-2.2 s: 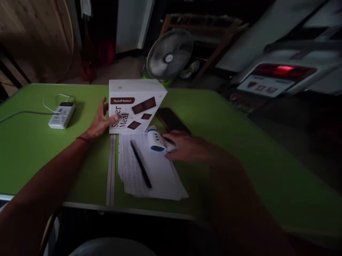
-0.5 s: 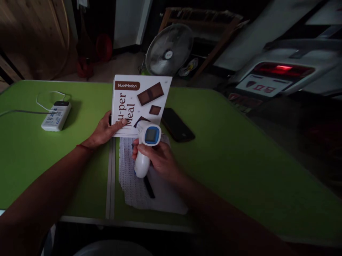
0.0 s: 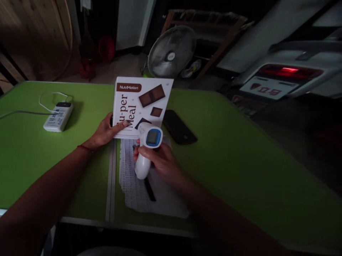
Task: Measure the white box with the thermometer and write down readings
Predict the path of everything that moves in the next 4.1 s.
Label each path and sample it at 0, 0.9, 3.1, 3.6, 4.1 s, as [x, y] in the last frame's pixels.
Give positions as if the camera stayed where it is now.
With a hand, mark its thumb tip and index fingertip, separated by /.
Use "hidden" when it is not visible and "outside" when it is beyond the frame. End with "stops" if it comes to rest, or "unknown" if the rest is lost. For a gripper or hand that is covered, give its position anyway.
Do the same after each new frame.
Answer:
white and blue infrared thermometer: [148, 146] [148, 146] [170, 147] stops
black pen: [149, 188] [149, 188] [170, 164] [138, 164] [142, 164]
left hand: [131, 122]/[124, 117] [130, 121]/[125, 117] [130, 135]/[120, 104] unknown
right hand: [132, 148]/[138, 148] [134, 147]/[139, 147] [155, 142]/[158, 145] [124, 165]/[131, 156] [130, 166]/[133, 156]

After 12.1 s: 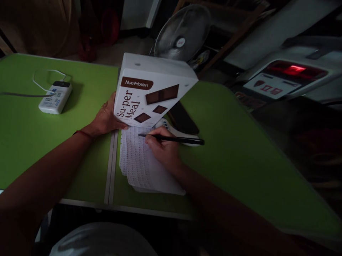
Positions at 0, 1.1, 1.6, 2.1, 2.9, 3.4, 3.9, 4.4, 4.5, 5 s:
white and blue infrared thermometer: [176, 133] [176, 133] [176, 133] [176, 133] [200, 107] [170, 114] [167, 115] stops
black pen: [172, 139] [174, 141] [174, 141] [153, 158] [149, 162] stops
right hand: [147, 137]/[149, 140] [146, 139]/[148, 144] [148, 139]/[150, 144] [145, 146]/[131, 146] [176, 125]/[185, 115] [155, 122]/[152, 125] [154, 120]/[149, 120] stops

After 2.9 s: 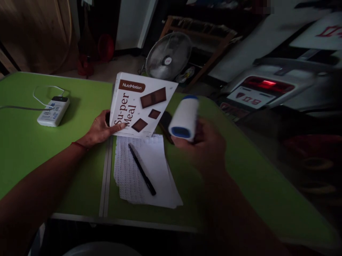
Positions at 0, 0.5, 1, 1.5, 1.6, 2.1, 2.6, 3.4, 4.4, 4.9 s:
white NutriMotion Su-per Meal box: [141, 105] [140, 109] [139, 110] [140, 110] [140, 110] [140, 111] [139, 111] [133, 108] [138, 108] [138, 108]
white and blue infrared thermometer: [184, 121] [157, 128] [155, 129] [156, 129] [156, 129] [156, 129] [154, 129] [155, 143] [165, 145] [165, 145]
black pen: [142, 170] [142, 170] [142, 170] [142, 170] [142, 170] [142, 170] [142, 170] [142, 170] [147, 160] [161, 155]
left hand: [126, 126]/[115, 113] [128, 134]/[123, 117] [128, 136]/[124, 119] [127, 138]/[124, 118] [127, 138]/[125, 118] [127, 139]/[125, 118] [125, 138]/[121, 117] [120, 130]/[113, 111] unknown
right hand: [166, 137]/[174, 127] [146, 135]/[144, 137] [145, 132]/[142, 132] [147, 132]/[140, 130] [146, 132]/[141, 131] [145, 133]/[141, 132] [142, 137]/[143, 139] [156, 151]/[152, 140] [141, 153]/[133, 149] [144, 140]/[133, 145]

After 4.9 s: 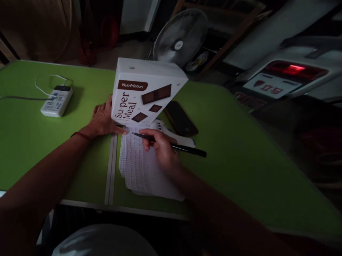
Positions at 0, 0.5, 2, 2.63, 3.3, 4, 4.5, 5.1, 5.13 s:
left hand: [127, 137]/[119, 100] [128, 136]/[118, 103] [129, 138]/[120, 101] [128, 136]/[117, 102] [128, 135]/[118, 99] [131, 135]/[118, 98] [130, 135]/[119, 98] [135, 136]/[119, 100] [136, 136]/[119, 99]
right hand: [150, 130]/[139, 136] [143, 139]/[144, 139] [146, 141]/[147, 144] [147, 140]/[148, 144] [146, 139]/[149, 146] [148, 145]/[148, 148] [146, 143]/[148, 142] [147, 143]/[146, 145] [146, 143]/[145, 145]

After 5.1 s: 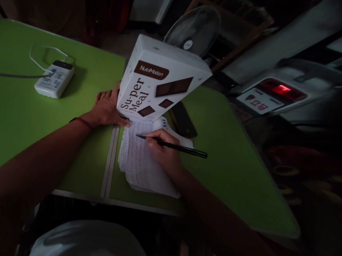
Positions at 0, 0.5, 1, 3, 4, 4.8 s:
white and blue infrared thermometer: [172, 133] [172, 133] [172, 133] [198, 106] [165, 114] [164, 113]
black pen: [172, 146] [174, 145] [173, 147] [143, 157] stops
left hand: [137, 129]/[123, 88] [136, 129]/[124, 88] [132, 128]/[123, 87] [138, 104]/[127, 94] [136, 111]/[127, 97] [134, 113]/[126, 95]
right hand: [147, 138]/[146, 140] [147, 139]/[146, 141] [148, 139]/[147, 141] [168, 113]/[168, 122] [150, 117]/[148, 115] [146, 118]/[144, 115]

